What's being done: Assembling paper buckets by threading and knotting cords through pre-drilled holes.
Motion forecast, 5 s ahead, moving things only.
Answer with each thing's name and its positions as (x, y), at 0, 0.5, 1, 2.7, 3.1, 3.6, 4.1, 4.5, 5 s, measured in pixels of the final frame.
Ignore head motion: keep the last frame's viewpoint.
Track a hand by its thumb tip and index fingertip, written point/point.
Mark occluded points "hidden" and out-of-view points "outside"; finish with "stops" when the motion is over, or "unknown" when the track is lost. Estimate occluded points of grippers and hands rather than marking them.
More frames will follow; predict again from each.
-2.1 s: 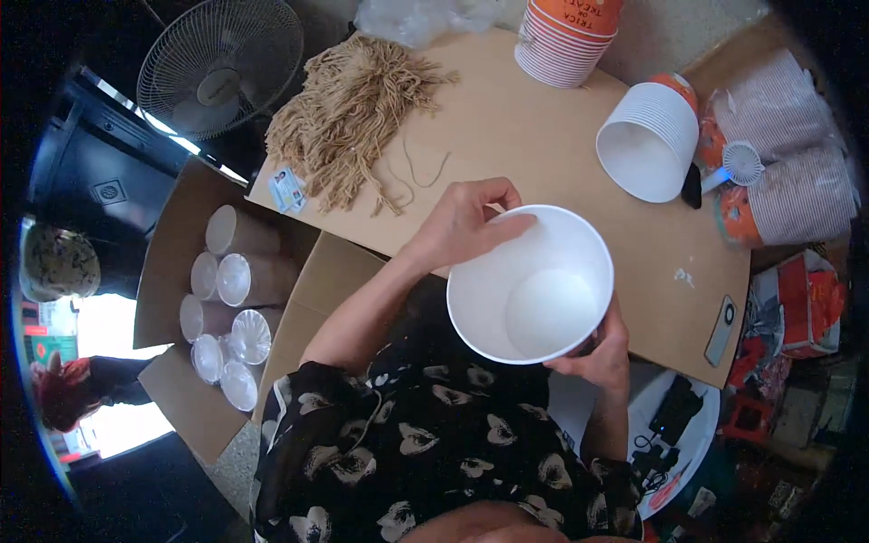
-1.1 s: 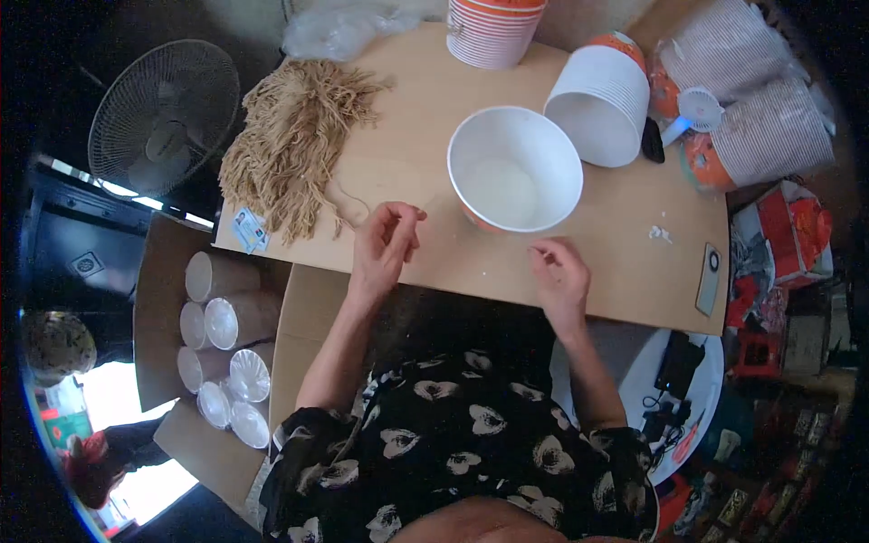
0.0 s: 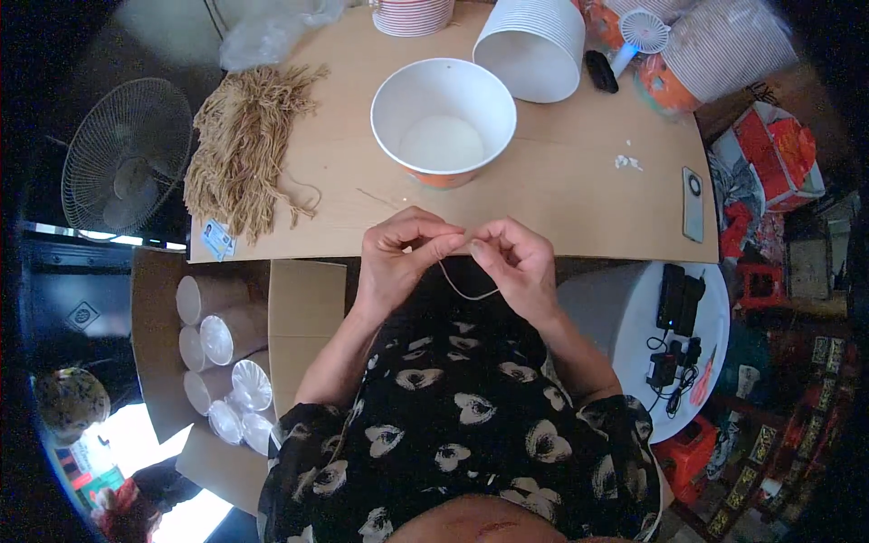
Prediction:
orange paper bucket with white interior: (443, 122) (443, 122) (440, 139) (408, 107) (406, 104) (405, 107) (397, 103) (356, 114) (367, 121)
single tan twine cord: (452, 282) (476, 269) (475, 201) (457, 204) (456, 196) (466, 161) (463, 136) (447, 123) (479, 117)
left hand: (456, 242)/(456, 233) (457, 228)/(446, 224) (414, 142)/(414, 127) (430, 145)/(440, 122) (436, 144)/(441, 137) (435, 136)/(438, 131) (454, 159)/(480, 109) (429, 139)/(447, 94) (467, 126)/(469, 142)
right hand: (475, 245)/(476, 249) (477, 237)/(474, 233) (476, 166)/(483, 155) (459, 157)/(457, 153) (460, 157)/(457, 154) (468, 151)/(469, 143) (471, 134)/(467, 129) (462, 123)/(453, 115) (493, 116)/(486, 114)

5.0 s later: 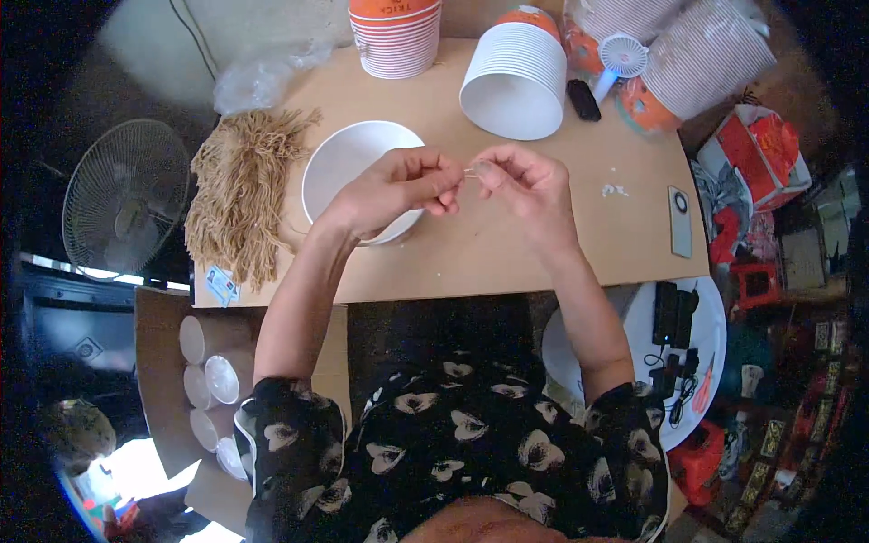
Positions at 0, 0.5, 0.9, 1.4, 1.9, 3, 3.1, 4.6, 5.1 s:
single tan twine cord: (468, 172) (476, 174) (465, 182) (470, 176) (452, 178) (448, 178) (443, 179) stops
left hand: (458, 180)/(460, 193) (461, 177)/(455, 190) (450, 167)/(460, 186) (455, 180)/(462, 187) (445, 191)/(449, 164) (429, 184)/(433, 176) (428, 180)/(433, 172) (431, 194)/(435, 182) (432, 189)/(434, 181)
right hand: (482, 167)/(475, 165) (490, 170)/(480, 169) (489, 176)/(484, 173) (490, 171)/(484, 168) (458, 175)/(456, 176) (464, 169)/(464, 154) (466, 175)/(468, 155) (448, 197)/(451, 191) (446, 200)/(450, 193)

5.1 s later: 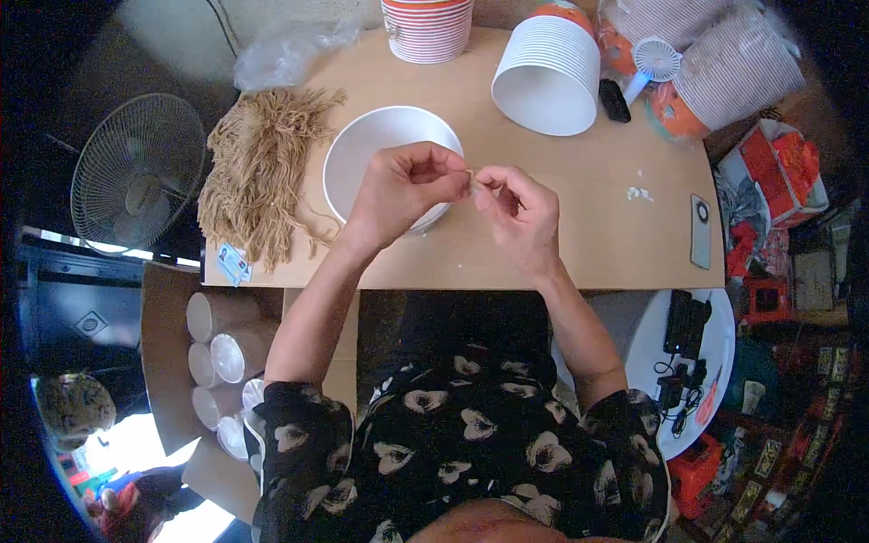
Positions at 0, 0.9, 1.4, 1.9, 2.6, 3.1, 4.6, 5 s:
single tan twine cord: (471, 174) (468, 181) (473, 189) (480, 193) (478, 202) (476, 205) (490, 205) (505, 228)
left hand: (462, 177)/(464, 170) (459, 186)/(463, 180) (465, 191)/(465, 182) (470, 205)/(471, 193) (468, 209)/(468, 194) (464, 214)/(465, 198) (477, 212)/(477, 209) (447, 226)/(450, 217)
right hand: (475, 189)/(479, 183) (474, 190)/(473, 182) (478, 194)/(476, 186) (487, 191)/(488, 192) (492, 188)/(480, 187) (486, 199)/(479, 196) (504, 200)/(502, 198) (587, 249)/(577, 244)

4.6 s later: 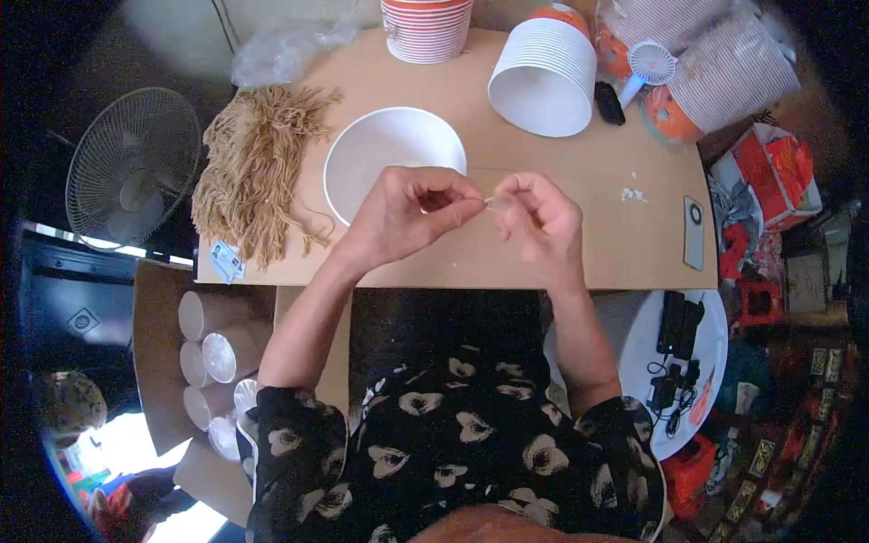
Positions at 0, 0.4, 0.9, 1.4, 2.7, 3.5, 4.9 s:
orange paper bucket with white interior: (394, 163) (394, 163) (392, 165) (412, 175) (421, 190) (421, 190) (417, 175)
single tan twine cord: (487, 201) (502, 224) (437, 248) (439, 310) (470, 316) (475, 302) (416, 235)
left hand: (474, 208)/(474, 205) (444, 222)/(447, 212) (331, 161)/(322, 128) (428, 130)/(458, 127) (455, 324)/(453, 319) (467, 313)/(466, 304) (405, 244)/(411, 243)
right hand: (501, 196)/(500, 194) (583, 245)/(574, 240) (541, 312)/(531, 315) (499, 369)/(500, 359) (478, 310)/(484, 322) (480, 295)/(482, 306) (473, 215)/(457, 200)

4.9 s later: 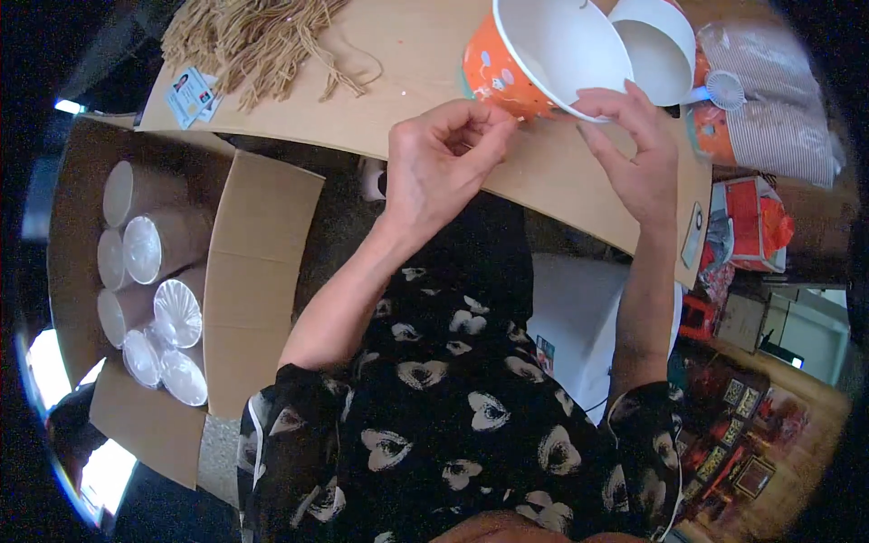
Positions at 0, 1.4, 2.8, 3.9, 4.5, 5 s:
orange paper bucket with white interior: (546, 57) (567, 53) (566, 57) (556, 42) (580, 35) (605, 51)
single tan twine cord: (523, 119) (521, 91) (525, 101) (523, 77) (535, 49) (585, 73)
left hand: (508, 124)/(504, 127) (518, 103)/(508, 97) (509, 113)/(499, 111) (528, 50)/(496, 46) (570, 28)/(555, 21) (590, 39)/(581, 59)
right hand: (588, 129)/(585, 106) (538, 92)/(530, 91) (547, 94)/(533, 96) (543, 87)/(542, 88) (577, 76)/(586, 71) (606, 59)/(604, 56)

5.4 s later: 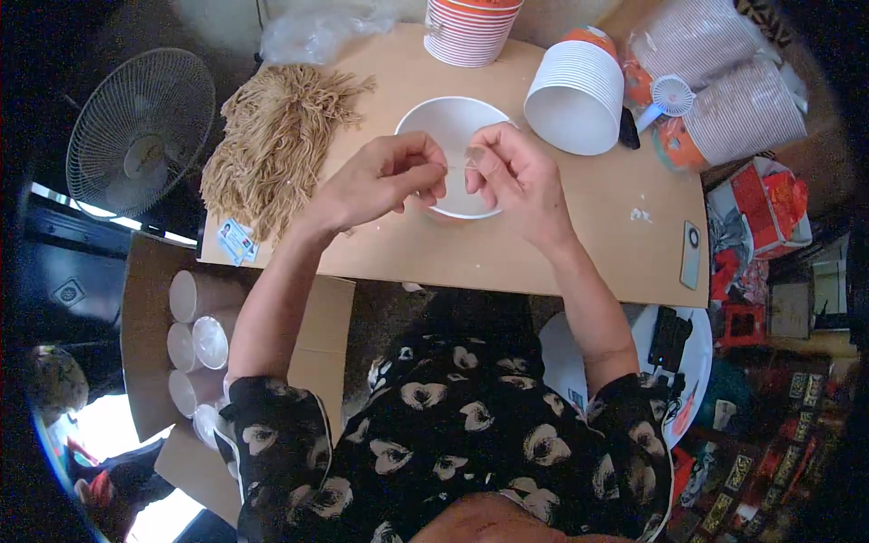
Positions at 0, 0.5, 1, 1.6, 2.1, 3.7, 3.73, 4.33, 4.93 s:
orange paper bucket with white interior: (456, 155) (453, 156) (454, 166) (466, 175) (470, 179) stops
single tan twine cord: (458, 168) (452, 169) (450, 178) (444, 171) (446, 180) (456, 183) (456, 184) (458, 181) (449, 185)
left hand: (444, 167)/(440, 176) (435, 177)/(438, 182) (432, 183)/(431, 187) (437, 191)/(439, 174) (435, 188)/(433, 178) (450, 195)/(449, 185) (451, 196)/(449, 185) (441, 188)/(441, 184) (441, 186)/(442, 187)
right hand: (475, 153)/(469, 158) (474, 152)/(467, 157) (475, 169)/(464, 175) (453, 167)/(449, 173) (455, 166)/(449, 171) (464, 185)/(460, 182) (465, 184)/(460, 182) (470, 176)/(463, 166) (458, 191)/(457, 186)

